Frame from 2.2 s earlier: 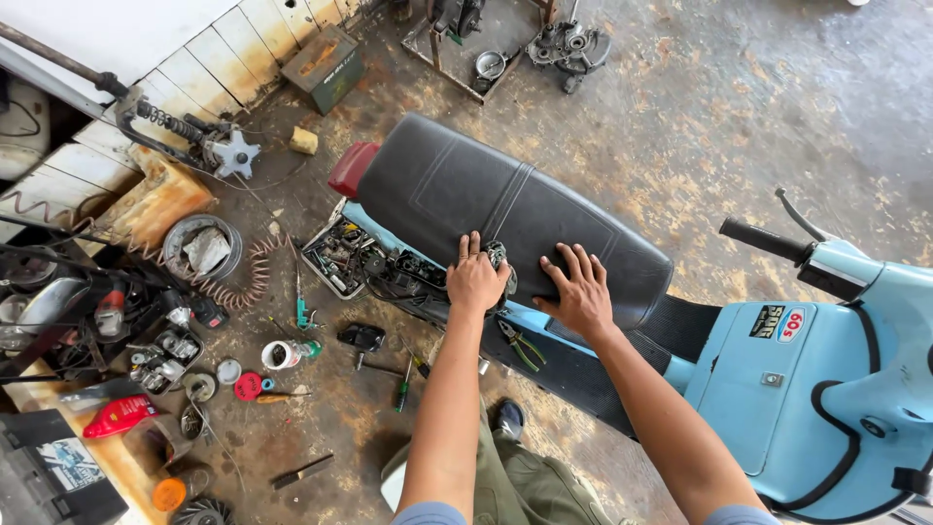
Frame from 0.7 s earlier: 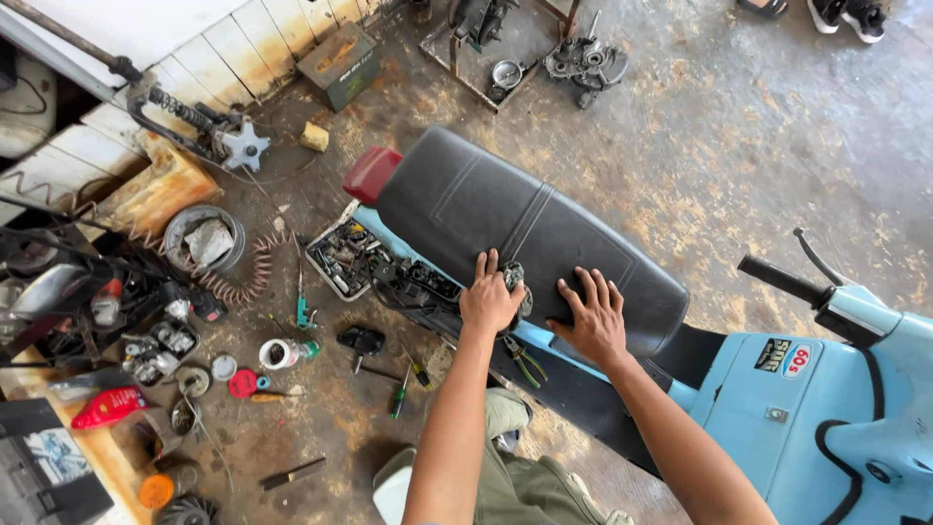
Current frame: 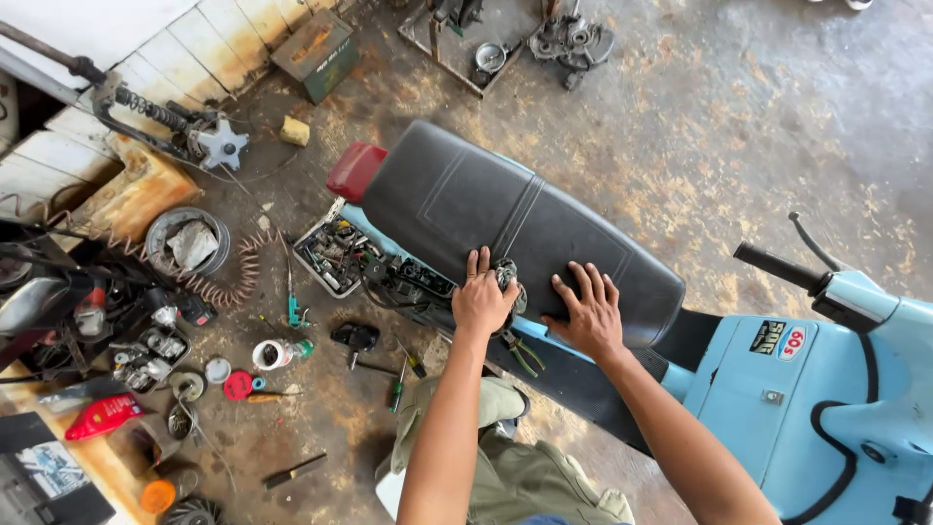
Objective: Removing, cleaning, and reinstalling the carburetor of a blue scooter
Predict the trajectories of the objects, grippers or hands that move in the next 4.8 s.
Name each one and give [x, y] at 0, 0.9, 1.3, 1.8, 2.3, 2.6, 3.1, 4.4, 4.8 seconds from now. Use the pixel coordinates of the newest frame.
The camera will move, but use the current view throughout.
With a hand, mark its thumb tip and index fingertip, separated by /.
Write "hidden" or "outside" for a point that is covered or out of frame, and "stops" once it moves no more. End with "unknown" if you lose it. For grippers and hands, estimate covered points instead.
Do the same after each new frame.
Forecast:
crumpled dirty rag: [507, 277] [509, 286] [508, 273] [505, 273] [506, 273] [505, 273] [506, 266] [495, 270] [414, 323]
left hand: [512, 284]/[493, 278] [511, 293]/[494, 283] [512, 280]/[494, 270] [511, 280]/[492, 270] [510, 281]/[493, 273] [509, 282]/[494, 274] [510, 275]/[492, 262] [501, 274]/[487, 270] [393, 315]/[403, 333]
right hand: [545, 322]/[555, 276] [548, 323]/[552, 288] [545, 317]/[553, 278] [544, 316]/[552, 277] [542, 316]/[551, 278] [545, 318]/[552, 279] [547, 313]/[552, 278] [517, 313]/[532, 272] [454, 285]/[450, 225]

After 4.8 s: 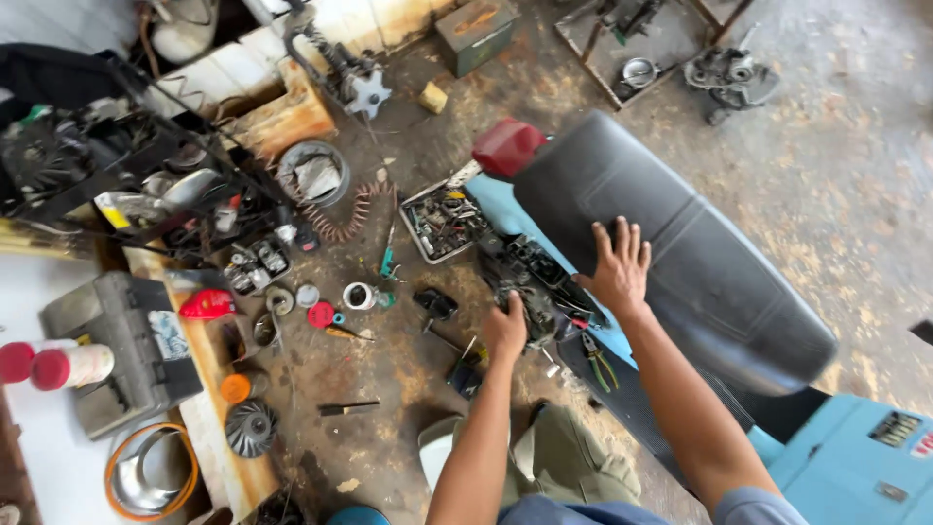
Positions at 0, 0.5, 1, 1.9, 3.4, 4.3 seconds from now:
crumpled dirty rag: [531, 309] [437, 273] [454, 269] [452, 280] [477, 318] [534, 260]
left hand: [516, 295]/[513, 316] [423, 253]/[426, 271] [443, 244]/[443, 262] [440, 253]/[437, 273] [462, 302]/[468, 328] [547, 255]/[530, 265]
right hand: [579, 283]/[596, 224] [550, 239]/[578, 191] [556, 238]/[576, 189] [562, 240]/[582, 186] [536, 262]/[536, 257] [667, 303]/[670, 289]

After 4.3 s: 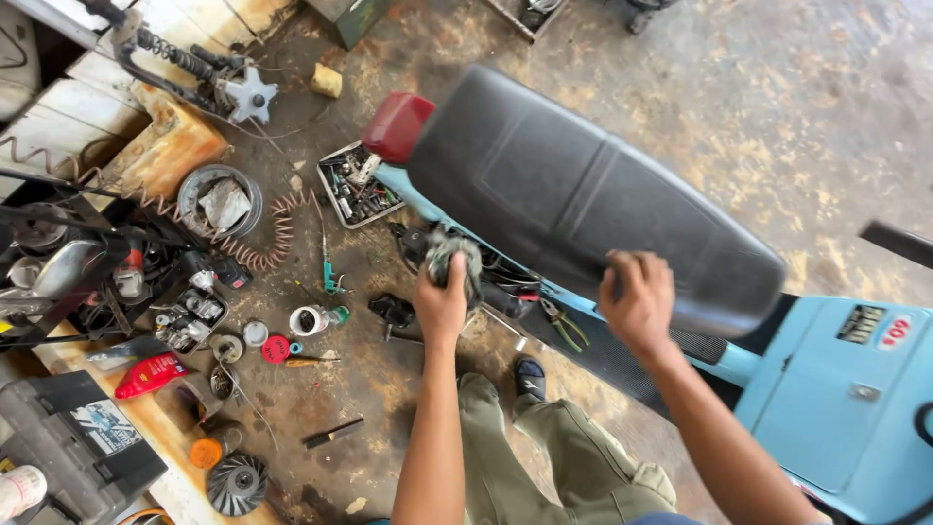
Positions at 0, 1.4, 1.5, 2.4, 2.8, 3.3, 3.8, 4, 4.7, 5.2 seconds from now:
crumpled dirty rag: [453, 261] [554, 212] [555, 217] [552, 206] [550, 204] [549, 210] [547, 222] [539, 222] [542, 208] [545, 206]
left hand: [463, 255]/[453, 263] [574, 231]/[538, 220] [575, 234]/[538, 222] [568, 230]/[533, 204] [568, 227]/[534, 208] [566, 231]/[534, 214] [563, 242]/[533, 217] [560, 245]/[527, 223] [560, 232]/[526, 210] [562, 228]/[530, 210]
right hand: [608, 270]/[608, 255] [646, 254]/[667, 222] [646, 255]/[667, 222] [650, 249]/[668, 217] [649, 249]/[667, 216] [646, 250]/[663, 220] stops

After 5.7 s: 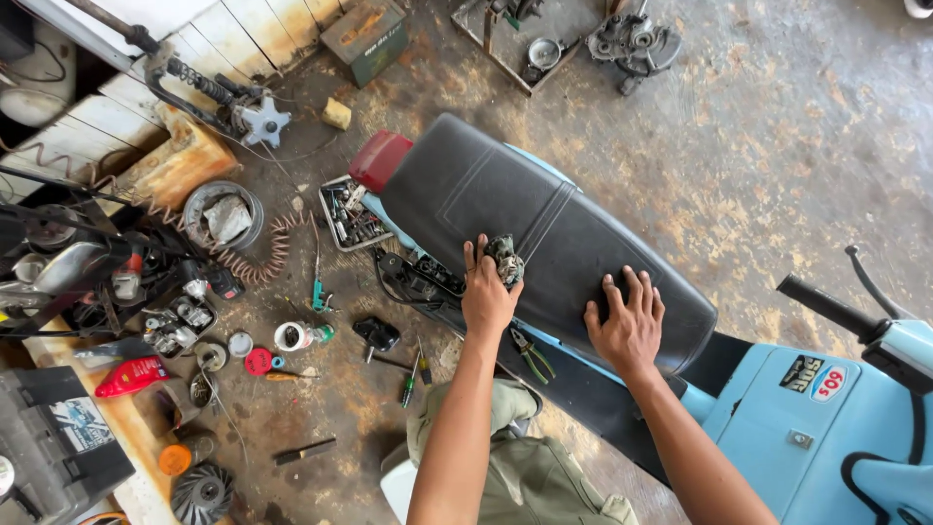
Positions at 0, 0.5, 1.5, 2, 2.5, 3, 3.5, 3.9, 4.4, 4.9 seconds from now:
crumpled dirty rag: [506, 260] [507, 280] [528, 262] outside outside outside outside outside outside outside
blue scooter handlebar: [907, 351] [907, 351] [907, 351] outside [908, 367] [911, 375] [908, 393] [915, 392] outside [932, 422]
left hand: [519, 278]/[492, 262] [523, 293]/[496, 279] [538, 287]/[512, 262] [921, 471]/outside outside [922, 480]/outside outside outside outside outside
right hand: [592, 302]/[606, 278] [590, 313]/[605, 287] [647, 346]/[658, 320] outside outside outside outside outside outside outside

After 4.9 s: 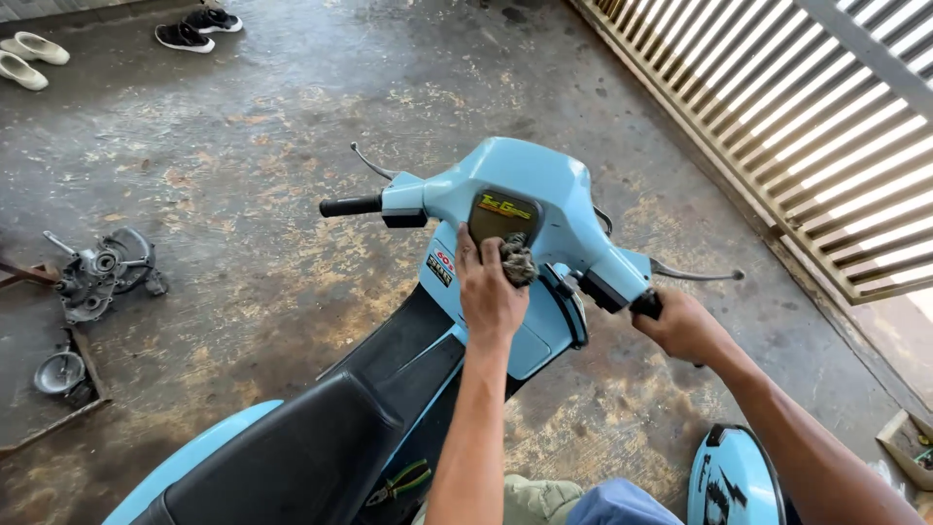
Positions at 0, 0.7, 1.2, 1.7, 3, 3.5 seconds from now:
blue scooter handlebar: [518, 200] [515, 199] [515, 195] [524, 192] [521, 191] [537, 202]
right hand: [632, 323]/[651, 328] [643, 305]/[661, 304] [634, 304]/[653, 312] [638, 310]/[658, 324] [630, 316]/[650, 327] [604, 347]/[608, 364]

